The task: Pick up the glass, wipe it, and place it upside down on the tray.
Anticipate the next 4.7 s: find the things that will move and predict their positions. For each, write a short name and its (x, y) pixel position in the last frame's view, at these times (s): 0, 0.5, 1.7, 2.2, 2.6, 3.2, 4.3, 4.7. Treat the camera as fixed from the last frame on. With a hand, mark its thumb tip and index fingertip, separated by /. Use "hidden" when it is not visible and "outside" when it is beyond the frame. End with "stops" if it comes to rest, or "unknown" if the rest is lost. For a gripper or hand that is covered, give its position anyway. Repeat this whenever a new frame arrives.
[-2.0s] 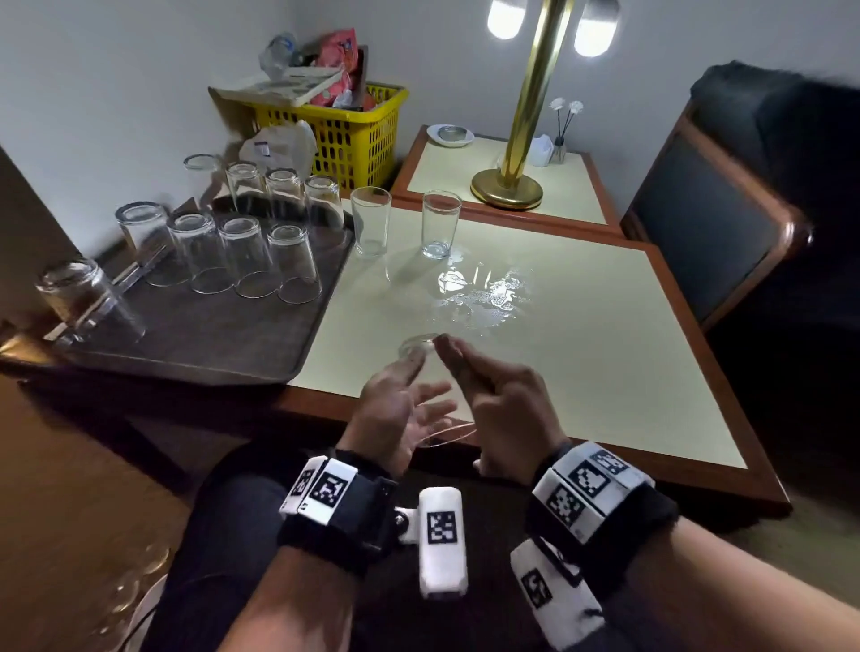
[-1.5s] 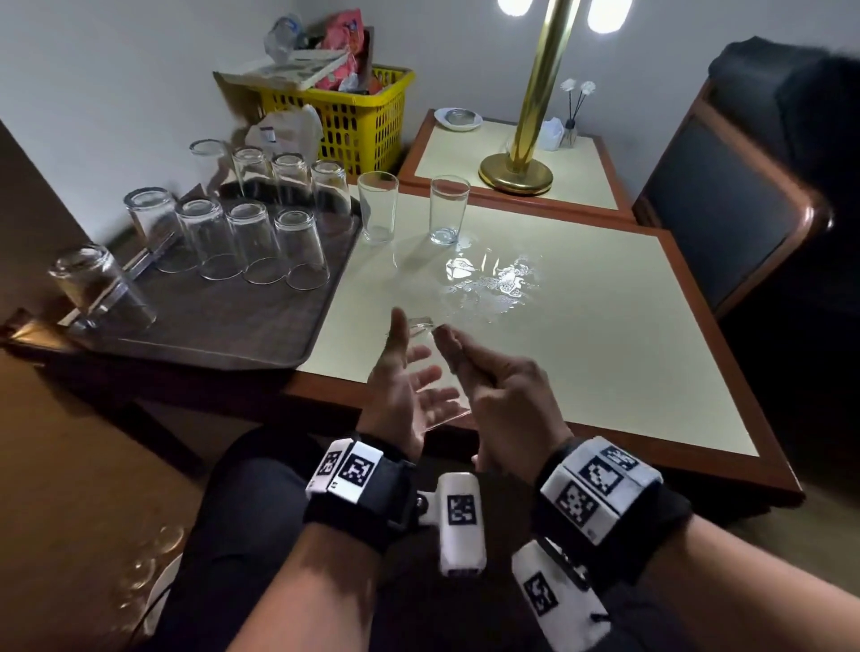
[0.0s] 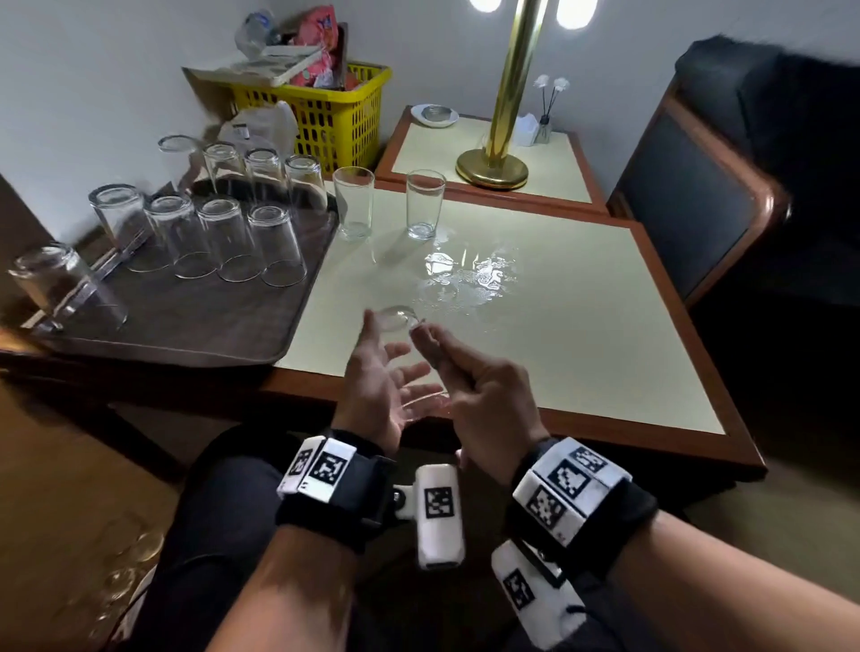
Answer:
clear drinking glass: (411, 360) (430, 354) (417, 359) (438, 361) (398, 354) (429, 351) (438, 350) (428, 342)
small pinkish-brown cloth: (431, 352) (452, 321) (439, 331) (460, 318) (426, 332) (428, 302) (438, 314) (454, 317)
left hand: (391, 314)/(419, 348) (426, 303)/(430, 327) (414, 304)/(426, 338) (429, 318)/(431, 340) (387, 293)/(409, 322) (470, 341)/(422, 304) (477, 353)/(422, 291) (467, 348)/(415, 292)
right hand: (433, 347)/(428, 318) (449, 314)/(441, 289) (440, 314)/(430, 303) (449, 304)/(442, 293) (432, 320)/(420, 303) (435, 301)/(423, 286) (444, 315)/(421, 307) (455, 313)/(434, 304)

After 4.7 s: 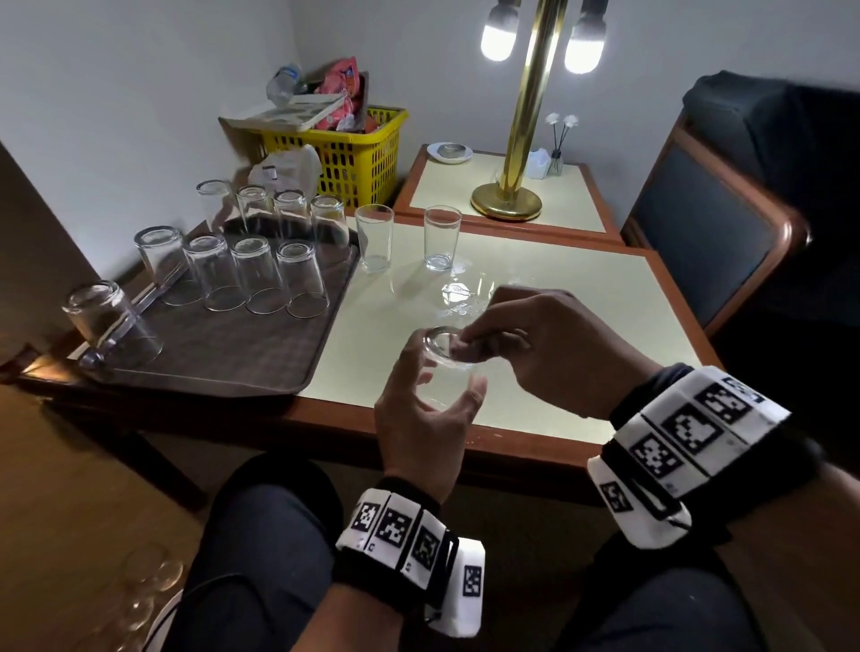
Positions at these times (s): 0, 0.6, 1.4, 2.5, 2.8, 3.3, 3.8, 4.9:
clear drinking glass: (447, 374) (457, 374) (441, 381) (428, 371) (436, 366) (446, 331) (437, 348) (431, 344)
small pinkish-brown cloth: (473, 350) (485, 347) (467, 354) (432, 395) (444, 386) (452, 353) (446, 357) (439, 351)
left hand: (486, 380)/(435, 325) (498, 386)/(443, 329) (485, 383)/(430, 331) (409, 326)/(413, 354) (442, 327)/(416, 343) (437, 289)/(420, 297) (434, 307)/(412, 310) (421, 309)/(398, 323)
right hand: (475, 346)/(454, 337) (486, 347)/(468, 340) (469, 350)/(447, 341) (434, 448)/(400, 374) (443, 427)/(406, 360) (452, 400)/(417, 319) (468, 397)/(408, 340) (462, 386)/(394, 350)

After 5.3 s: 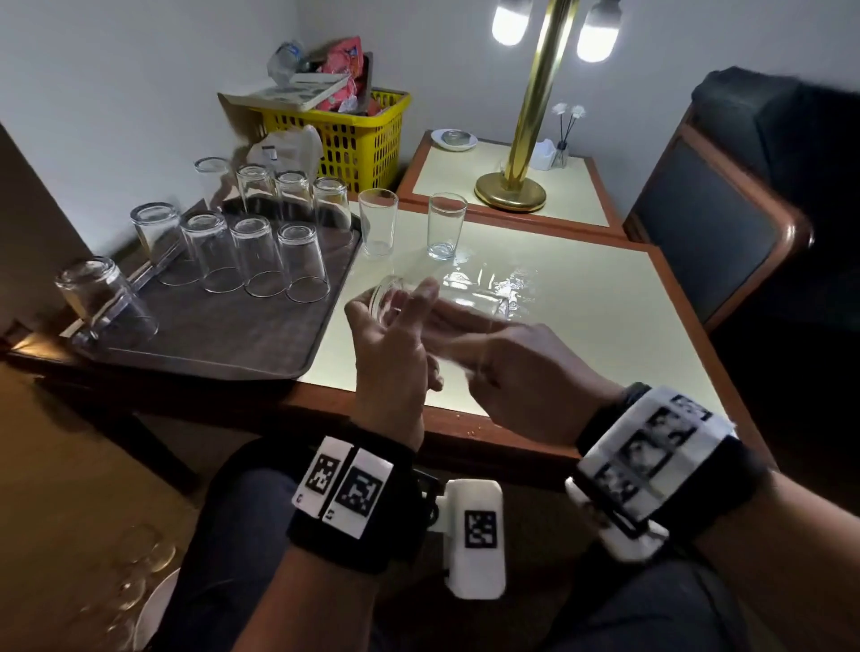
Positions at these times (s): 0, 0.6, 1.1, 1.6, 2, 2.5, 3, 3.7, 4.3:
clear drinking glass: (437, 315) (438, 333) (435, 327) (426, 344) (430, 339) (439, 338) (454, 324) (452, 323) (464, 325)
small pinkish-brown cloth: (445, 325) (456, 362) (449, 353) (438, 353) (440, 348) (450, 366) (458, 348) (461, 348) (462, 327)
left hand: (433, 279)/(398, 292) (452, 304)/(405, 295) (434, 299)/(405, 297) (417, 292)/(396, 306) (421, 296)/(398, 305) (445, 307)/(412, 307) (448, 282)/(429, 277) (454, 288)/(425, 287) (451, 268)/(429, 286)
right hand: (471, 362)/(396, 319) (447, 408)/(405, 339) (458, 403)/(408, 327) (462, 393)/(393, 334) (463, 390)/(394, 337) (453, 407)/(403, 336) (447, 395)/(419, 308) (451, 400)/(413, 321) (476, 372)/(414, 313)

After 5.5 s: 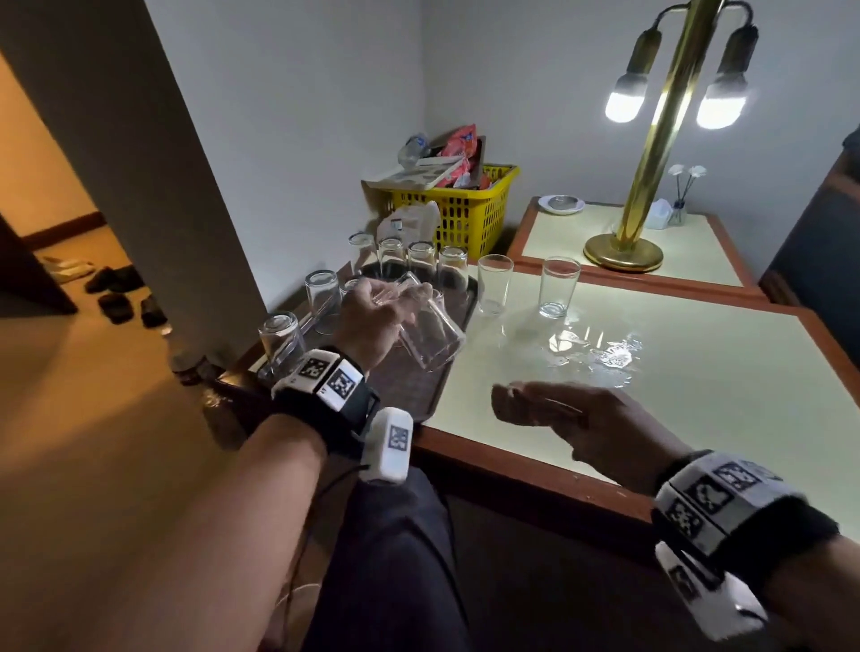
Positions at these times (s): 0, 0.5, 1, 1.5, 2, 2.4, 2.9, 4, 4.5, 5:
clear drinking glass: (427, 327) (334, 354) (322, 356) stops
clear drinking glass: (558, 289) (558, 289) (558, 289) (558, 289) (566, 282) (562, 283) (595, 338) (599, 408) (582, 407) (567, 412)
small pinkish-brown cloth: (516, 406) (526, 421) (534, 432) (636, 406) (712, 413) (712, 413) (693, 402) (636, 371) (613, 392) (602, 392)
left hand: (430, 280)/(402, 290) (359, 340)/(320, 322) (342, 349)/(306, 319) (536, 288)/(508, 300) (579, 294)/(538, 284) (589, 278)/(546, 270) (611, 338)/(594, 335) (600, 367)/(598, 382) (578, 356)/(583, 379) (579, 361)/(574, 381)

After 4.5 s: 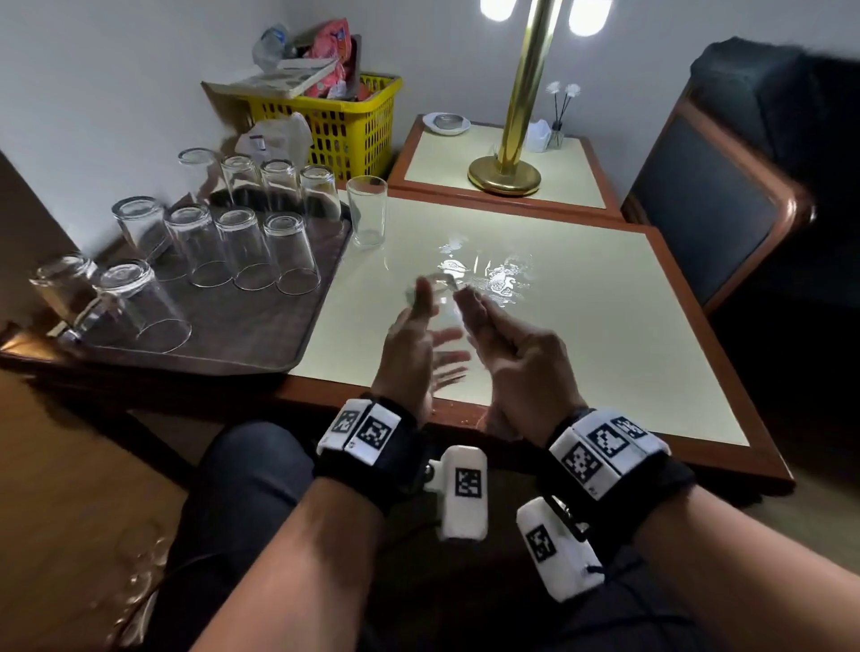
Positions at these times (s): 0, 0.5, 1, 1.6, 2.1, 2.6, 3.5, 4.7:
clear drinking glass: (449, 336) (432, 343) (466, 359) (470, 354) (460, 364) (430, 355) stops
small pinkish-brown cloth: (474, 317) (462, 318) (491, 308) (496, 303) (477, 322) (456, 332) (443, 327) (447, 338)
left hand: (441, 282)/(452, 307) (439, 287)/(441, 310) (467, 324)/(452, 326) (474, 321)/(456, 327) (442, 305)/(457, 328) (420, 297)/(445, 327) (407, 303)/(436, 331) (397, 304)/(434, 327)
right hand: (473, 305)/(467, 281) (466, 306)/(451, 289) (479, 295)/(468, 284) (485, 289)/(474, 279) (472, 308)/(464, 292) (461, 330)/(455, 298) (450, 329)/(443, 301) (455, 342)/(449, 306)

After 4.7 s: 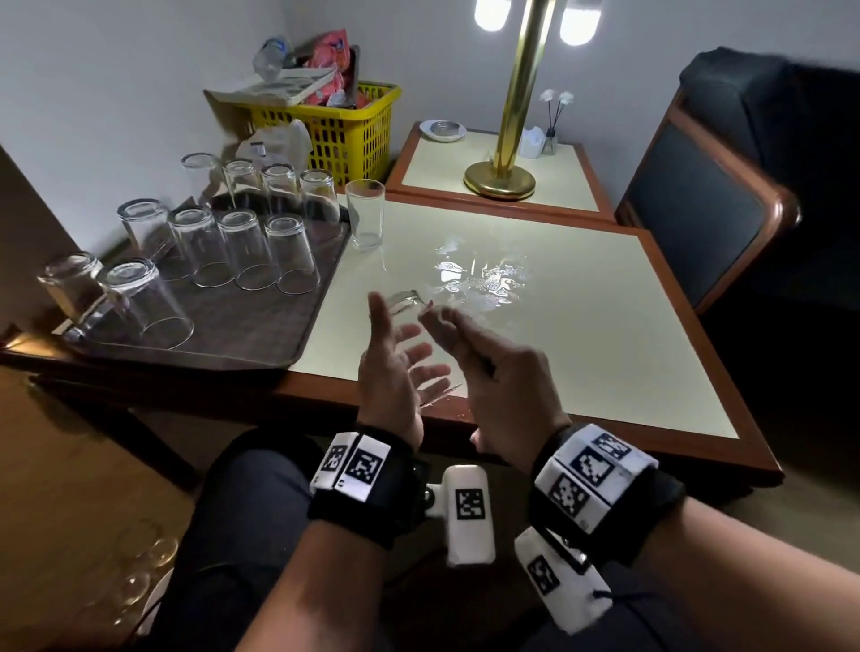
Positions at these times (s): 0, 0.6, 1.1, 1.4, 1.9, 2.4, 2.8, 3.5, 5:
clear drinking glass: (425, 350) (423, 363) (451, 363) (443, 360) (466, 367) (442, 356) (456, 348) (418, 339) (437, 346)
small pinkish-brown cloth: (443, 331) (448, 337) (477, 318) (465, 324) (478, 313) (460, 326) (476, 303) (452, 321) (466, 323)
left hand: (394, 298)/(430, 322) (378, 303)/(430, 335) (441, 312)/(444, 339) (435, 311)/(439, 328) (461, 321)/(454, 336) (419, 301)/(443, 333) (448, 304)/(446, 314) (423, 293)/(422, 307) (424, 289)/(446, 324)
right hand: (451, 334)/(445, 300) (446, 328)/(440, 306) (471, 300)/(463, 293) (459, 319)/(454, 296) (465, 303)/(463, 284) (459, 317)/(452, 297) (467, 302)/(465, 276) (457, 314)/(452, 284) (469, 314)/(463, 290)

